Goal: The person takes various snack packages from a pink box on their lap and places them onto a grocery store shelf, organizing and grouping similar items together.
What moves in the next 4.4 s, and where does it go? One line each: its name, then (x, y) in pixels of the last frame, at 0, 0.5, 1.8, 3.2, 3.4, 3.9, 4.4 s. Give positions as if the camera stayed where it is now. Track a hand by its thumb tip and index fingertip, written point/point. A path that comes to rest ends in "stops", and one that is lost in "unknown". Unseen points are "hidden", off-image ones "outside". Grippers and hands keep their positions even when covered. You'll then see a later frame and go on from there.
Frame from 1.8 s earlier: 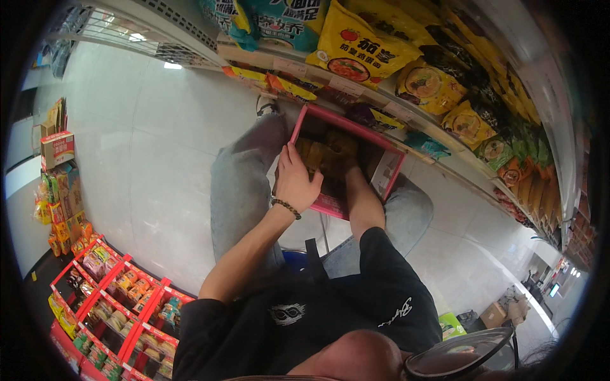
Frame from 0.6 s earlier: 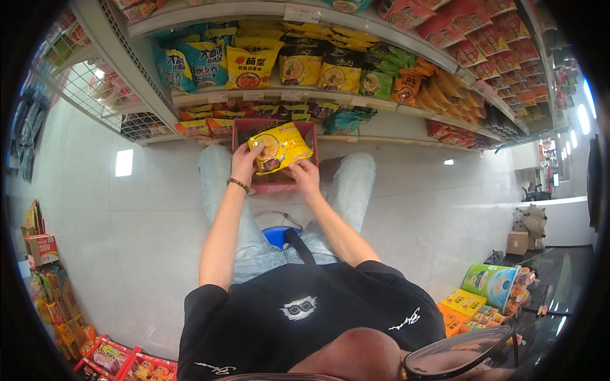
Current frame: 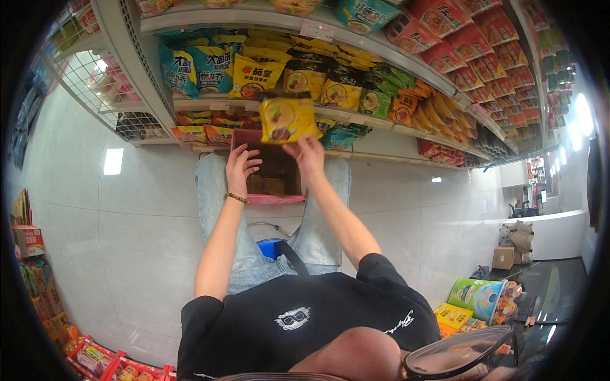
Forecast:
yellow and black noodle packet: (288, 118) (302, 80) stops
yellow and black noodle packet: hidden hidden (264, 187) (261, 186) (268, 175) (286, 163) (284, 157)
left hand: (244, 152)/(247, 146) (250, 157)/(252, 151) (247, 169)/(232, 161) (247, 168)/(248, 163) (249, 169)/(246, 165) (268, 163)/(264, 158) (268, 164)/(266, 153)
right hand: (301, 135)/(297, 134) (339, 44)/(337, 39) (275, 184)/(277, 183) (260, 182)/(265, 182) (272, 173)/(276, 171) (303, 161)/(301, 158) (306, 156)/(303, 155)

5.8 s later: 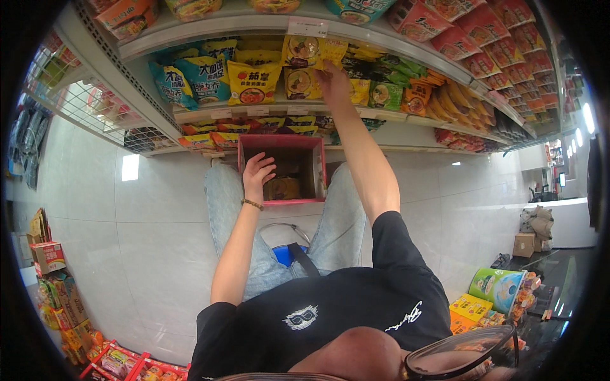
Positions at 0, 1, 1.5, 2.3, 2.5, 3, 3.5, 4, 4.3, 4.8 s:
yellow and black noodle packet: (314, 50) (306, 59) (304, 65) (316, 50) (314, 50) (308, 49) (306, 50) (316, 48) stops
left hand: (268, 166)/(264, 154) (270, 166)/(271, 156) (269, 166)/(272, 157) (270, 166)/(272, 157) (270, 166)/(272, 157) (272, 168)/(273, 159) (274, 168)/(276, 159) (257, 169)/(256, 163) (251, 172)/(247, 165) (251, 177)/(254, 171)
right hand: (330, 63)/(332, 60) (317, 62)/(317, 67) (307, 73)/(303, 74) (320, 53)/(318, 57) (315, 50)/(311, 58) (318, 21)/(310, 27) (318, 26)/(310, 32) (291, 132)/(285, 139) (288, 177)/(290, 180) (283, 195)/(287, 186)

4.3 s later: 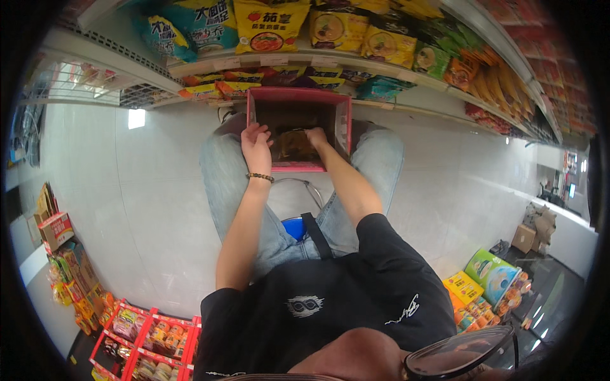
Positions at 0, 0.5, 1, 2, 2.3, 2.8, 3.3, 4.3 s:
yellow and black noodle packet: (293, 145) (301, 147) (290, 140) (320, 144) (318, 137) (315, 126) (317, 134) (414, 17)
left hand: (263, 133)/(259, 124) (263, 142)/(267, 133) (273, 143)/(279, 135) (312, 142)/(305, 129) (309, 132)/(303, 124) (300, 125)/(296, 124) (307, 130)/(303, 120) (307, 136)/(291, 110)
right hand: (304, 131)/(306, 134) (297, 149)/(301, 139) (302, 149)/(307, 144) (338, 142)/(341, 128) (338, 132)/(346, 129) (309, 142)/(318, 143) (317, 146)/(323, 147) (408, 21)/(411, 25)

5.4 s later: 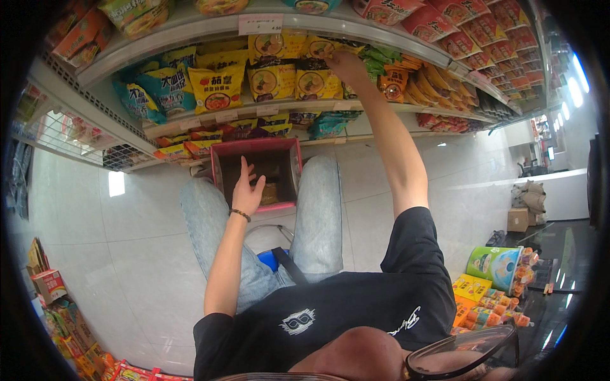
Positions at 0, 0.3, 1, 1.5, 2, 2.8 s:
left hand: (263, 178)/(242, 157) (259, 177)/(238, 158) (261, 176)/(241, 158) (256, 176)/(239, 160) (231, 176)/(213, 166) (238, 189)/(225, 173)
right hand: (325, 57)/(338, 69) (333, 60)/(339, 58) (324, 46)/(334, 47) (325, 69)/(332, 56) (269, 202)/(270, 199) (251, 192)/(255, 191)

